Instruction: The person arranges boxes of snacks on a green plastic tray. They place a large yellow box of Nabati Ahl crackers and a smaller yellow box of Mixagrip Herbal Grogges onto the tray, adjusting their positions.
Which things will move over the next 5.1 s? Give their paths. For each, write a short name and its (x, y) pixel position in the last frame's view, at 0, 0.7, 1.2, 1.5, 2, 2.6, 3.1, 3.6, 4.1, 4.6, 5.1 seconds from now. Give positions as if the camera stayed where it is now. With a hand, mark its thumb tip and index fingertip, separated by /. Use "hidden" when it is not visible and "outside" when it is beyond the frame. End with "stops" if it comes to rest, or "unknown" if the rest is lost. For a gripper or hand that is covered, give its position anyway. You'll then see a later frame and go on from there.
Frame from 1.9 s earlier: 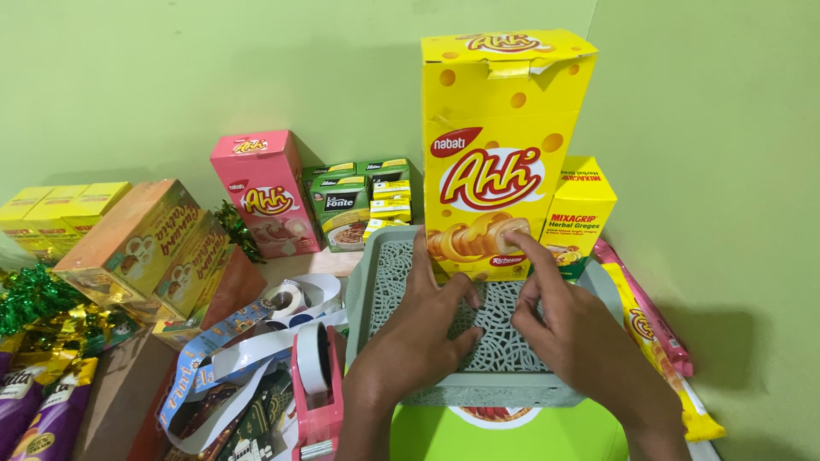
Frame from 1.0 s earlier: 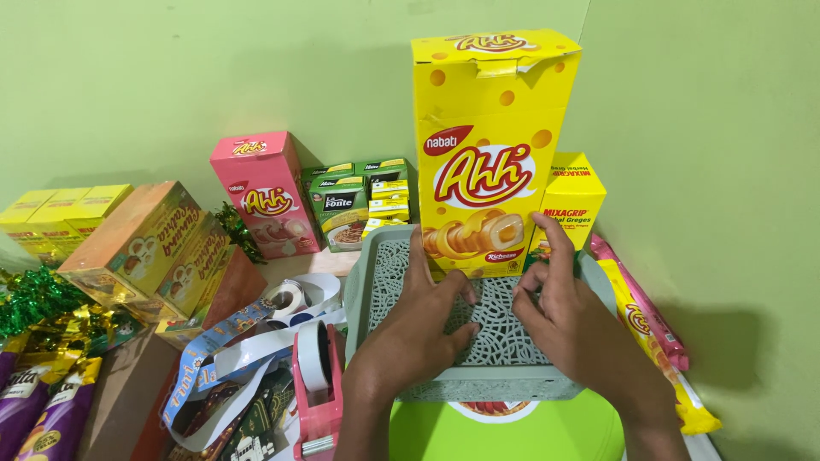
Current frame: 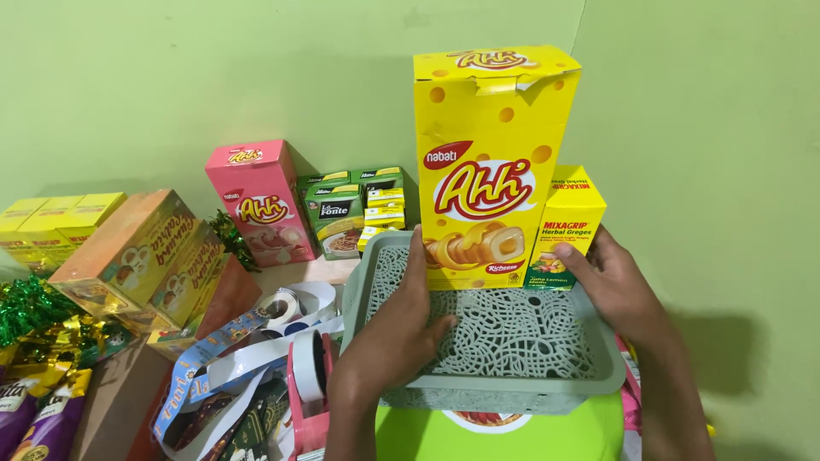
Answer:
left hand: (446, 327)/(413, 231) (446, 322)/(413, 231) (457, 322)/(403, 236) (449, 342)/(419, 253) (455, 337)/(410, 247) (460, 337)/(412, 245) (451, 327)/(459, 306) (442, 341)/(459, 308) (446, 331)/(464, 285) (453, 334)/(468, 311) (452, 334)/(469, 311)
right hand: (564, 254)/(556, 240) (564, 259)/(560, 257) (560, 326)/(585, 306) (533, 339)/(541, 306) (502, 405)/(504, 329) (492, 332)/(475, 284) (482, 340)/(467, 300) (490, 343)/(485, 315) (484, 342)/(476, 292) (484, 346)/(472, 307) (481, 341)/(479, 309)

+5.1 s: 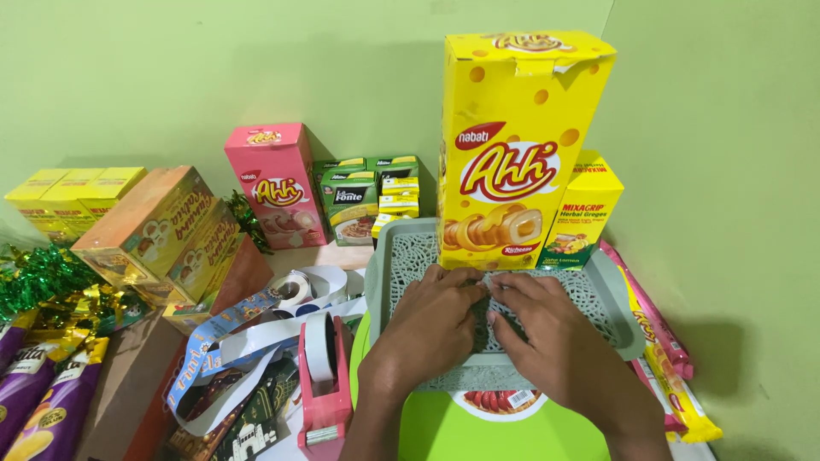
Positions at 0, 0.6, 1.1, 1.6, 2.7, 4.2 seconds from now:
strip of clear adhesive tape: hidden hidden hidden hidden (314, 410) (325, 451)
left hand: (466, 318)/(482, 298) (480, 320)/(486, 295) (470, 316)/(478, 299) (439, 356)/(442, 307) (286, 404)/(302, 375) (265, 408)/(281, 358)
right hand: (495, 326)/(493, 296) (493, 326)/(493, 296) (490, 329)/(488, 282) (488, 328)/(485, 295) outside/(331, 399) outside/(341, 460)

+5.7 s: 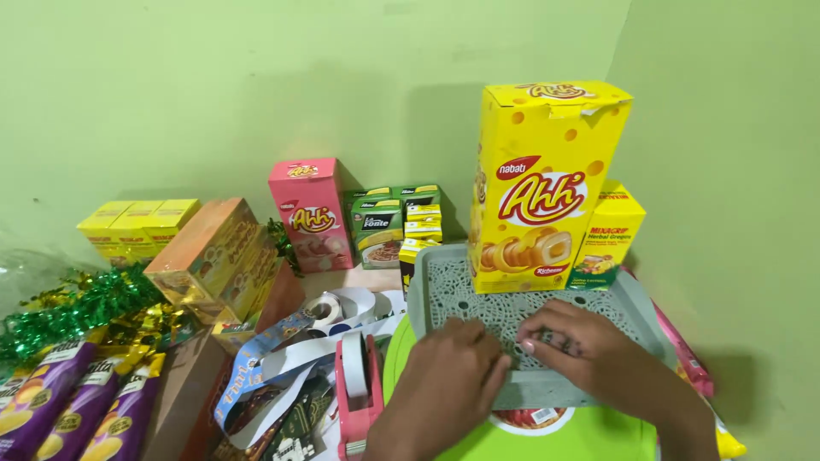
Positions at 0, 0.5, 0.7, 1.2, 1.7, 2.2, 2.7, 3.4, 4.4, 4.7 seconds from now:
large yellow Nabati Ahh box: (542, 188) (555, 200) (547, 204) (541, 201) (564, 199) (549, 191) (555, 184) stops
small yellow Mixagrip box: (607, 236) (610, 223) (600, 220) (595, 215) (628, 232) (611, 238) (617, 235) stops
gray-green lace-pattern plastic tray: (538, 325) (562, 334) (559, 340) (559, 340) (553, 334) (540, 329) (535, 322) stops
strip of clear adhesive tape: hidden hidden hidden hidden hidden hidden hidden (529, 293) (536, 318) (536, 323)
left hand: (504, 364)/(493, 363) (617, 426)/(618, 410) (574, 406)/(574, 401) (490, 339)/(501, 329) (559, 421)/(549, 371) (490, 399)/(488, 369) (488, 330)/(486, 327) (512, 316)/(528, 302) (524, 333)/(526, 330) (525, 335)/(528, 334)
right hand: (532, 357)/(522, 349) (584, 339)/(567, 332) (582, 324)/(567, 322) (578, 317)/(563, 310) (620, 322)/(594, 303) (571, 326)/(549, 318) (580, 340)/(552, 312) (562, 326)/(535, 286) (553, 333)/(530, 307) (549, 333)/(541, 331)

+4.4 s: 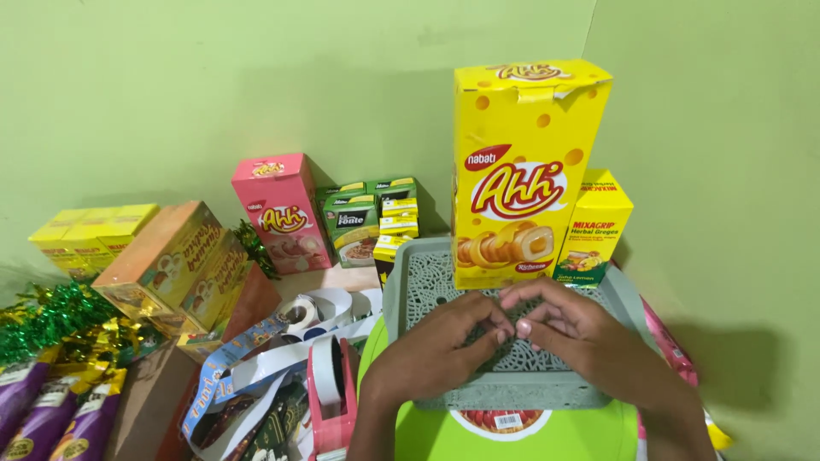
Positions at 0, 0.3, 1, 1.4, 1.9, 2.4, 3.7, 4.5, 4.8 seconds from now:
strip of clear adhesive tape: (512, 323) (512, 329) (517, 326) (528, 321) (546, 316) (532, 314) (511, 299) (516, 308) (514, 309)
left hand: (498, 342)/(502, 337) (498, 345)/(503, 342) (503, 346)/(505, 338) (505, 346)/(504, 343) (505, 340)/(512, 333) (503, 341)/(522, 335) (488, 328)/(502, 303) stops
right hand: (532, 338)/(508, 310) (528, 338)/(520, 336) (532, 329)/(514, 321) (550, 330)/(550, 319) (567, 340)/(574, 311) (559, 310)/(540, 304) (546, 332)/(516, 304) (548, 343)/(530, 325) (547, 342)/(529, 322)

